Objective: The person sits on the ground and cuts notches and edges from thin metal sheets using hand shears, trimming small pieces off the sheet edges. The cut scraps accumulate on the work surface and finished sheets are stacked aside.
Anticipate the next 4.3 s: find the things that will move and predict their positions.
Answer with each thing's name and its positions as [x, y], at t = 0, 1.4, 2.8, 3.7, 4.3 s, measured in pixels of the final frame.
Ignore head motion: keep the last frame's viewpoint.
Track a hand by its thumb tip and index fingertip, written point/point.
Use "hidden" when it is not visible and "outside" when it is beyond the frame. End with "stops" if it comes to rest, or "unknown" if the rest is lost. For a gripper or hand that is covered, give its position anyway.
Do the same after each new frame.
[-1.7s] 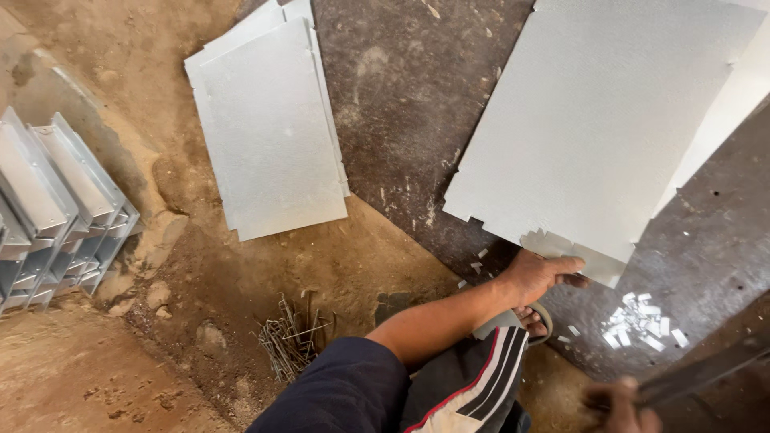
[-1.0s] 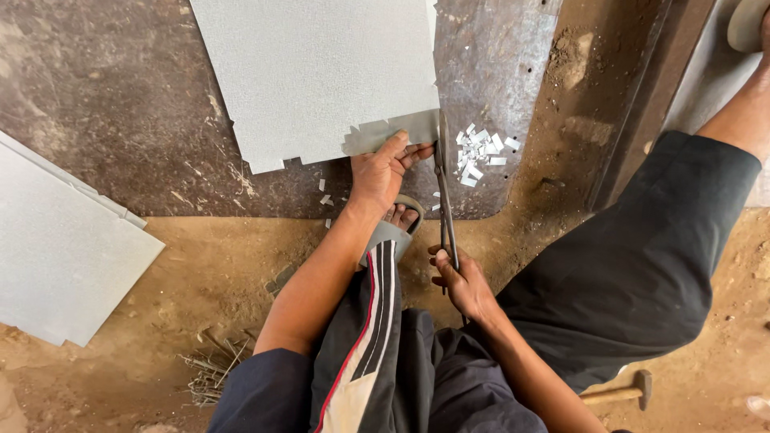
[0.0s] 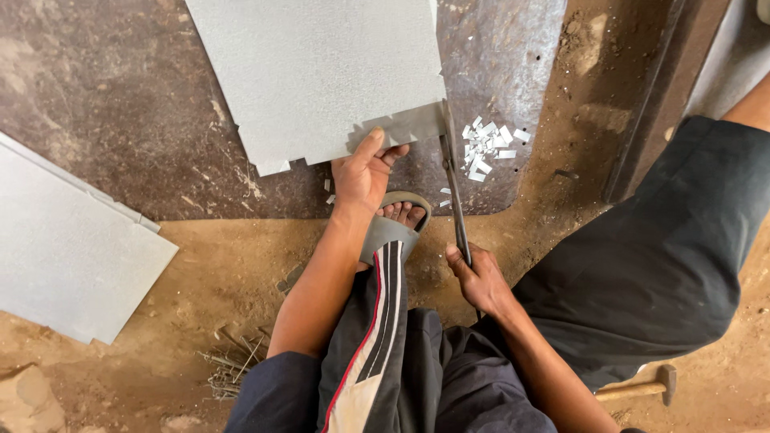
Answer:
long metal hand shears: [457, 207] [430, 211] [506, 196] [432, 155] [425, 151]
large notched metal sheet: [319, 54] [336, 54] [304, 57] [283, 115] [285, 122]
small notched metal template: [396, 127] [415, 114] [421, 149] stops
left hand: [380, 132]/[385, 127] [394, 121]/[390, 118] [345, 134]/[338, 121] [263, 148]/[262, 161] [266, 150]/[263, 158]
right hand: [450, 248]/[456, 264] [429, 251]/[422, 249] [506, 255]/[489, 246] [466, 161]/[476, 160] [463, 153]/[474, 134]

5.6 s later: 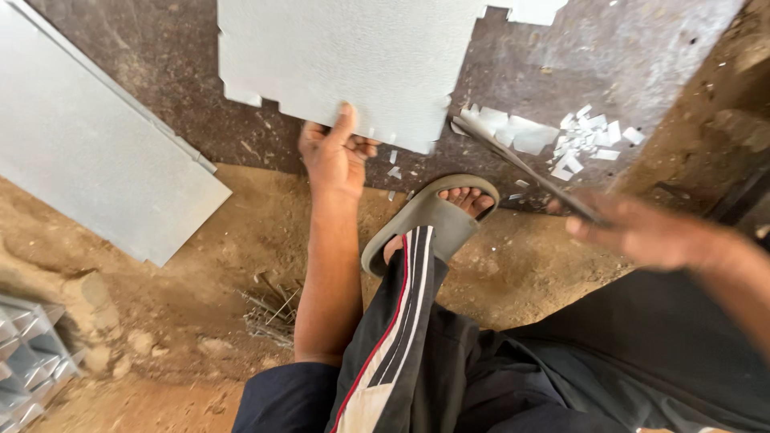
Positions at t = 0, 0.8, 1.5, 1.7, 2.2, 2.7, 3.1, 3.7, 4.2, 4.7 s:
long metal hand shears: [541, 183] [551, 221] [538, 221] [530, 223] [575, 203] [551, 190] [544, 195] [545, 209] [559, 277] [512, 290]
large notched metal sheet: [343, 48] [439, 10] [434, 12] [428, 19] [414, 72] [408, 88] [400, 92] [395, 82] [418, 8] outside
left hand: [351, 104]/[351, 107] [470, 95]/[477, 88] [444, 91]/[433, 69] [428, 88]/[418, 70] [399, 131]/[380, 107] [390, 141]/[373, 114] [386, 147]/[370, 121] [382, 136]/[371, 118] [408, 81]/[392, 63] [439, 60]/[475, 53]
right hand: [561, 227]/[559, 208] [521, 227]/[499, 234] [510, 228]/[507, 241] [499, 234]/[505, 254] [601, 222]/[608, 209] [629, 209]/[622, 192] [612, 216]/[626, 208] [558, 226]/[600, 226] [549, 298]/[562, 309] [541, 174]/[568, 154]

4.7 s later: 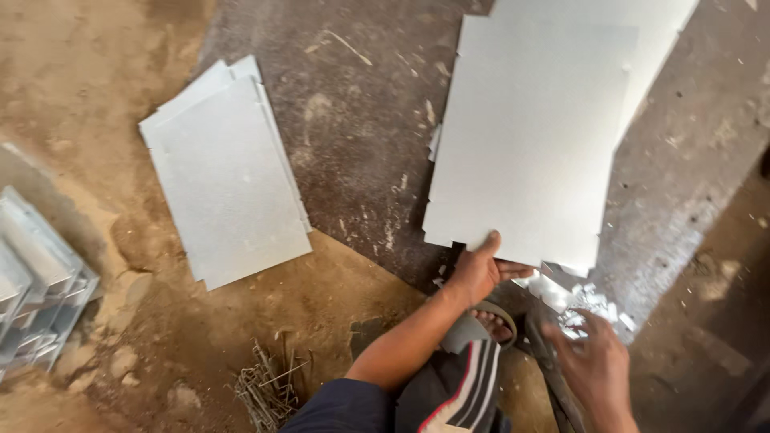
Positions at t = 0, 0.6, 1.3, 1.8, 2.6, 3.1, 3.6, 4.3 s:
long metal hand shears: [555, 379] [555, 379] [555, 379] [555, 379] [555, 379] [555, 379] [562, 400] [544, 316]
large notched metal sheet: [529, 142] [534, 141] [529, 141] [530, 137] [514, 170] [517, 133] [502, 177] [483, 194]
left hand: [495, 230]/[519, 236] [498, 230]/[513, 231] [494, 228]/[509, 230] [492, 227]/[509, 230] [489, 233]/[508, 241] [474, 219]/[489, 227] [460, 242]/[452, 248] [516, 233]/[503, 196]
right hand: [555, 337]/[578, 331] [547, 265]/[554, 269] [544, 257]/[548, 256] [597, 295]/[609, 290] [578, 276]/[573, 277] [598, 314]/[604, 315] outside [543, 346]/[550, 351]

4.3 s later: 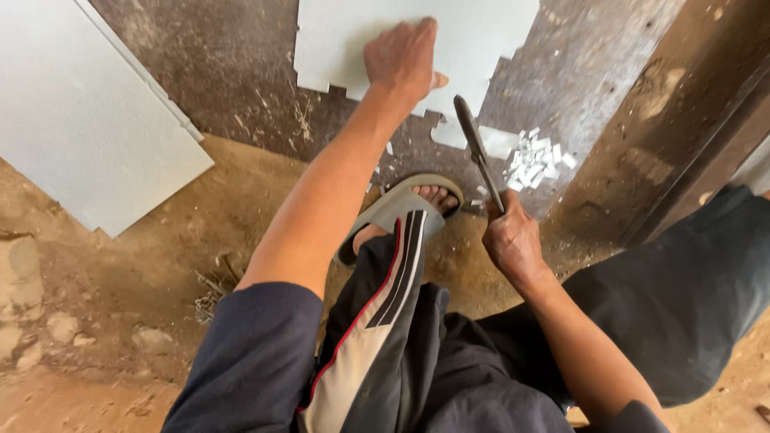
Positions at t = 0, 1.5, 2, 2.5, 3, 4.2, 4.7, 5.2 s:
long metal hand shears: [487, 178] [500, 260] stops
large notched metal sheet: [403, 30] outside outside outside [475, 17] outside outside outside
left hand: [449, 77]/[428, 28] [370, 65]/[354, 35] [336, 19]/[341, 15] unknown
right hand: [488, 199]/[495, 201] [447, 85]/[474, 71] [596, 50]/[512, 55] [470, 74]/[540, 29] [457, 89]/[462, 90] [480, 95]/[501, 84] [417, 55]/[459, 45] [521, 89]/[531, 83]

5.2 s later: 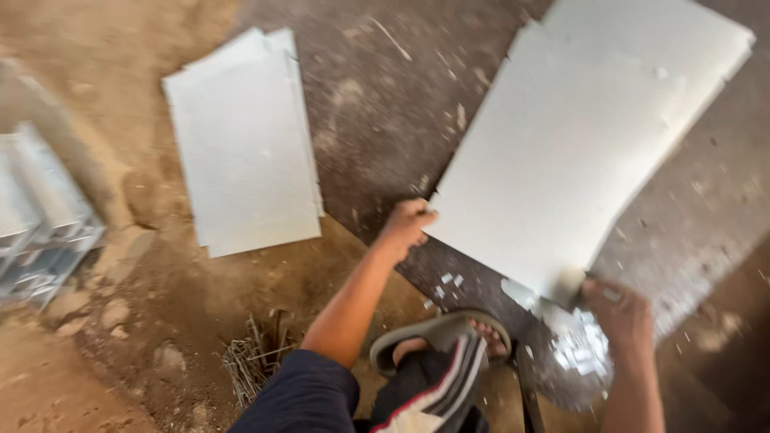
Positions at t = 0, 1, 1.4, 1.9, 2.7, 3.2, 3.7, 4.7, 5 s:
long metal hand shears: [531, 405] [531, 405] [531, 405] [531, 405] [531, 405] [531, 405] [531, 405] [531, 405] outside
large notched metal sheet: [547, 162] [547, 167] [523, 191] [517, 199] [539, 172] [525, 198] [516, 205] [512, 201] [514, 197]
small notched metal template: [532, 301] [532, 301] [532, 301] [532, 301] [540, 283] [546, 272] [544, 278] [529, 278] [525, 276]
left hand: [440, 210]/[439, 213] [436, 243]/[427, 201] [436, 237]/[428, 202] [436, 249]/[435, 217] [504, 297]/[512, 293] [525, 277]/[538, 257] [527, 284]/[538, 280] [540, 284]/[543, 280] [538, 283]/[541, 279]
right hand: [591, 283]/[601, 281] [540, 282]/[584, 253] [545, 289]/[582, 259] [545, 292]/[584, 262] [540, 285]/[578, 249] [548, 289]/[592, 267] [551, 290]/[579, 274] [550, 332]/[581, 335] outside

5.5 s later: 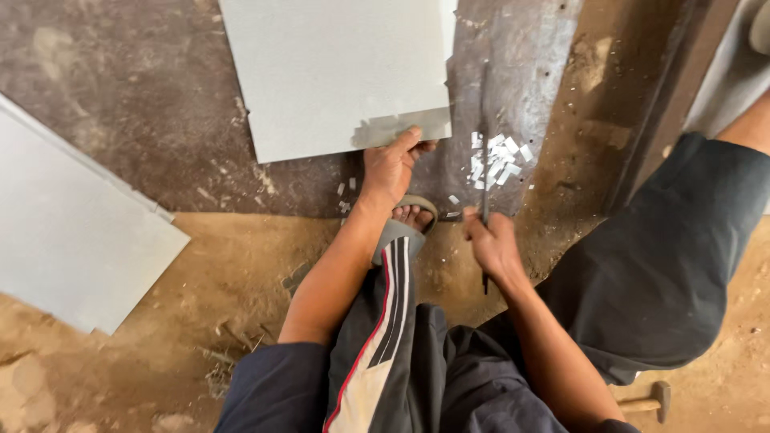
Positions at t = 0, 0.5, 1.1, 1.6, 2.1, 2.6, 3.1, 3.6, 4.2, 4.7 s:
long metal hand shears: [485, 180] [463, 177] [449, 174] [455, 163] [485, 219] [460, 208] [458, 203] [459, 201] [457, 203] [480, 198]
large notched metal sheet: [337, 54] [338, 53] outside [336, 53] [340, 56] [339, 61] [341, 60] [339, 60] [340, 59] [283, 72]
small notched metal template: [402, 129] [402, 127] [395, 125] [399, 127] [406, 124] [406, 126] [406, 126] [406, 125] [404, 125] [307, 140]
left hand: [417, 126]/[418, 114] [419, 125]/[422, 118] [414, 117]/[416, 108] [418, 123]/[422, 118] [420, 121]/[424, 111] [423, 121]/[430, 116] [423, 122]/[428, 115] [422, 122]/[427, 114] [425, 126]/[425, 116] [322, 141]/[330, 141]
right hand: [469, 208]/[470, 234] [450, 203]/[457, 234] [446, 188]/[452, 218] [446, 185]/[459, 216] [467, 242]/[460, 252] [449, 231]/[444, 230] [449, 227]/[450, 240] [446, 224]/[453, 245] [446, 224]/[450, 241] [496, 231]/[493, 226]

